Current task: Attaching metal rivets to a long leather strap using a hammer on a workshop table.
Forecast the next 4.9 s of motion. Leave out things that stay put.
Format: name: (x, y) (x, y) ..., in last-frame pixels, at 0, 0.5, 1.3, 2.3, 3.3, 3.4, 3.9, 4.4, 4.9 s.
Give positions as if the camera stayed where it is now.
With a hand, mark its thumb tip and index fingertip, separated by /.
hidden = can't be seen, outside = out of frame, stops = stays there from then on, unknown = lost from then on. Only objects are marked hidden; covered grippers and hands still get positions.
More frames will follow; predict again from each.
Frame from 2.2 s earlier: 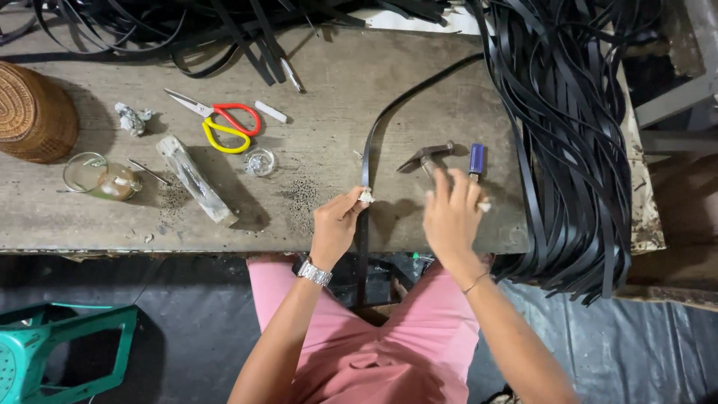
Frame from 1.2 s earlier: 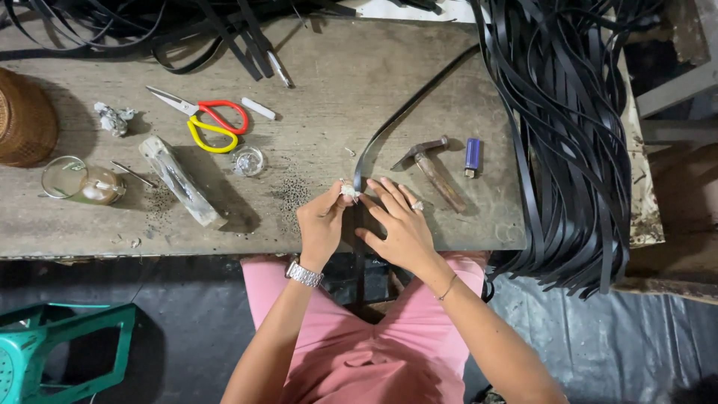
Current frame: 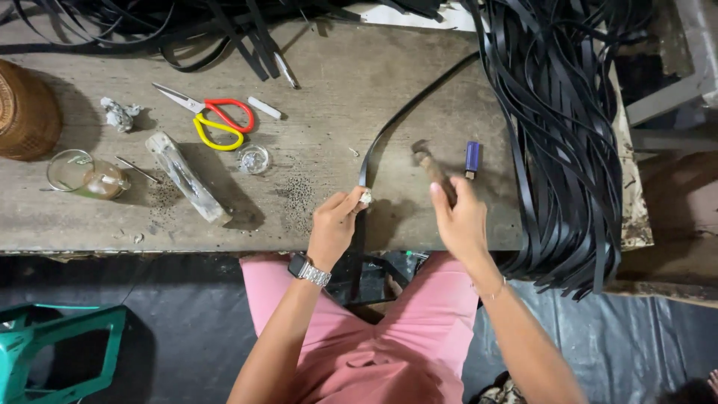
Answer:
hammer with wooden handle: (432, 168) (435, 190) (435, 176) (435, 176) (433, 170) (438, 170) (420, 188) (434, 170) (441, 173)
left hand: (360, 203)/(366, 184) (363, 204)/(366, 186) (360, 202)/(361, 185) (352, 197)/(347, 177) (361, 203)/(362, 183) (361, 204)/(364, 185) (364, 205)/(367, 190) (361, 203)/(364, 187) (356, 201)/(356, 186)
right hand: (431, 190)/(446, 182) (440, 227)/(437, 220) (356, 221)/(368, 187) (358, 231)/(367, 196) (437, 191)/(453, 179) (433, 192)/(452, 187) (424, 217)/(427, 203) (434, 192)/(451, 180) (358, 227)/(370, 194)

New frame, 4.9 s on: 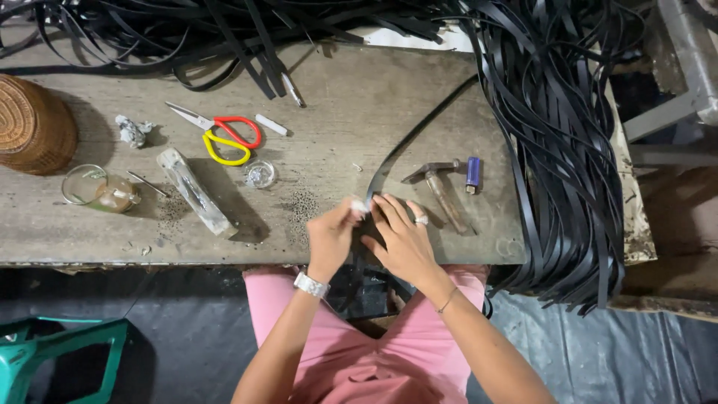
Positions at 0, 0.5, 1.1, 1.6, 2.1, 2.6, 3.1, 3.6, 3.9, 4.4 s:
hammer with wooden handle: (439, 190) (439, 190) (439, 190) (439, 190) (421, 186) (409, 192) (435, 177) (437, 184) stops
metal punch with white wrapping: (359, 208) (347, 200) (352, 200) (360, 205) (362, 206) (365, 205) (365, 205) (346, 197) (342, 196) (352, 197)
left hand: (357, 211)/(356, 197) (345, 206)/(336, 189) (348, 208)/(343, 191) (355, 209)/(355, 193) (362, 211)/(366, 195) (361, 210)/(364, 197) (360, 210)/(362, 193) (345, 204)/(332, 188) (343, 201)/(332, 185) (349, 204)/(341, 186)
right hand: (359, 236)/(371, 204) (358, 245)/(364, 210) (358, 245)/(361, 205) (403, 208)/(413, 189) (426, 214)/(440, 206) (414, 227)/(420, 229) (437, 202)/(452, 191) (356, 234)/(365, 194) (359, 242)/(365, 200) (359, 244)/(362, 203)

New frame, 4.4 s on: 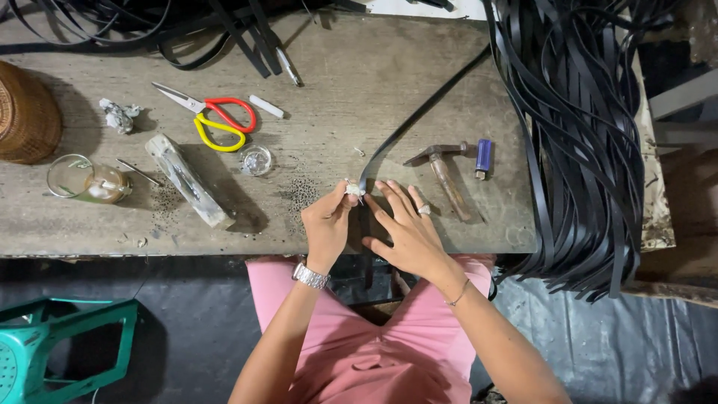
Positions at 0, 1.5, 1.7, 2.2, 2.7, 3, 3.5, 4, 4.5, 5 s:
hammer with wooden handle: (445, 176) (418, 192) (391, 193) (438, 187) stops
metal punch with white wrapping: (353, 190) (365, 199) (365, 198) (363, 200) (313, 238) (359, 279) (327, 267) (356, 265) (333, 216) (330, 226)
long black leather strap: (367, 171) (352, 206) (352, 206) (352, 206) (377, 203) (358, 207) (340, 224) (399, 217) (409, 219) (388, 210)
left hand: (351, 197)/(342, 178) (363, 205)/(365, 189) (360, 203)/(361, 186) (361, 206)/(362, 186) (306, 234)/(324, 237) (358, 290)/(360, 273) (329, 273)/(335, 256) (359, 271)/(364, 263) (332, 217)/(337, 207) (324, 218)/(331, 221)
right hand: (361, 239)/(365, 196) (423, 226)/(421, 222) (401, 218)/(414, 228) (401, 205)/(407, 181) (356, 233)/(371, 191) (363, 228)/(367, 192) (375, 313)/(373, 316) (401, 254)/(393, 224) (399, 269)/(399, 234) (383, 270)/(387, 242)

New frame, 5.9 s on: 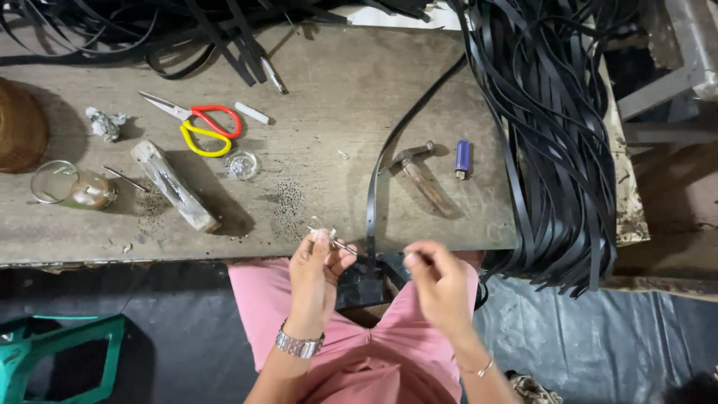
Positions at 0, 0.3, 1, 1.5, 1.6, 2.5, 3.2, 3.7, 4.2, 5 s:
metal punch with white wrapping: (329, 238) (335, 246) (334, 245) (326, 245) (329, 246) (329, 248) (325, 248) (313, 204) (320, 186) (329, 196)
long black leather strap: (372, 196) (372, 196) (372, 196) (372, 196) (372, 196) (372, 196) (372, 196) (372, 196) (364, 184) (457, 187)
left hand: (318, 233)/(324, 237) (325, 241)/(333, 244) (327, 244)/(335, 241) (330, 249)/(325, 239) (333, 251)/(327, 241) (338, 255)/(328, 241) (331, 245)/(320, 245) (320, 203)/(308, 197) (327, 188)/(321, 168) (322, 144)/(325, 127)
right hand: (409, 257)/(406, 253) (372, 281)/(376, 268) (372, 282)/(377, 271) (373, 283)/(378, 271) (373, 283)/(378, 272) (383, 281)/(387, 269) (397, 255)/(401, 253) (453, 200)/(452, 193) (361, 225)/(365, 211) (574, 247)/(573, 228)

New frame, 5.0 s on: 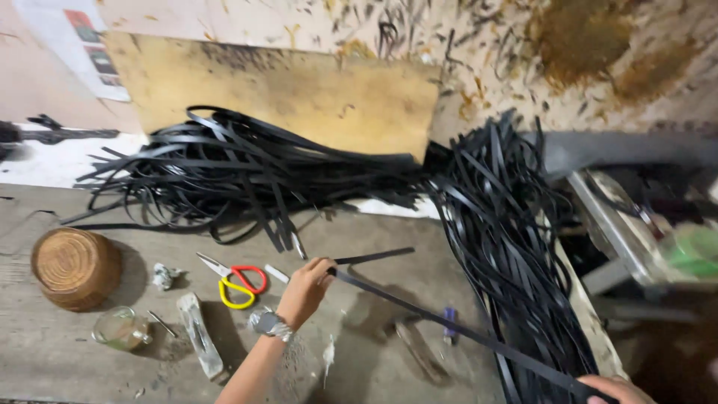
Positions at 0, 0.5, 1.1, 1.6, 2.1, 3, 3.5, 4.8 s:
long black leather strap: (443, 322) (311, 184) hidden hidden hidden hidden hidden hidden
long black leather strap: hidden hidden hidden hidden hidden (546, 389) (434, 341) (358, 290)
left hand: (332, 281)/(335, 268) (233, 167)/(228, 160) (305, 254)/(319, 240) (373, 308)/(386, 301) (414, 345)/(427, 343) (441, 371)/(454, 365) outside/(426, 402) (361, 389)/(361, 389)
right hand: (580, 398)/(575, 376) (449, 207)/(444, 201) (446, 267)/(433, 253) unknown

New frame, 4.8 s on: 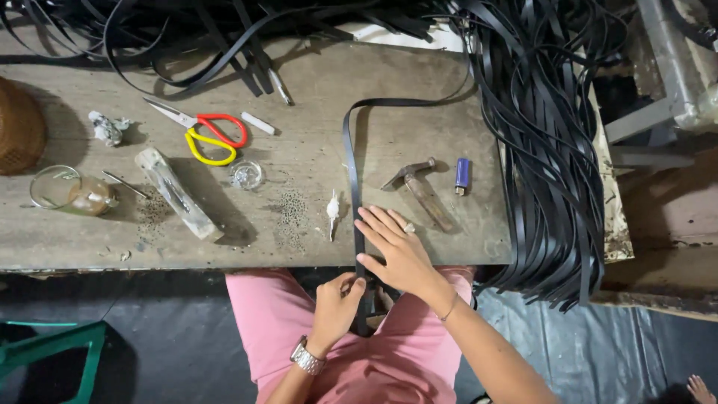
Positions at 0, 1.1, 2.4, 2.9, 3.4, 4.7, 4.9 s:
hammer with wooden handle: (421, 191) (421, 191) (421, 191) (421, 191) (421, 191) (394, 214) (421, 188)
metal punch with white wrapping: (333, 211) (329, 197) (348, 207) (350, 208) (355, 216) (360, 224) (359, 223)
long black leather strap: (353, 180) (356, 165) stops
left hand: (359, 283)/(357, 280) (331, 204)/(321, 202) (354, 212)/(346, 198) (354, 213)/(348, 198) (359, 222)/(349, 214) (364, 231)/(355, 220) (365, 229)/(357, 220)
right hand: (359, 257)/(356, 219) (352, 257)/(356, 207) (353, 250)/(356, 204) (353, 250)/(356, 205) (368, 232)/(372, 212) (410, 243)/(413, 234) (423, 208)/(440, 196)

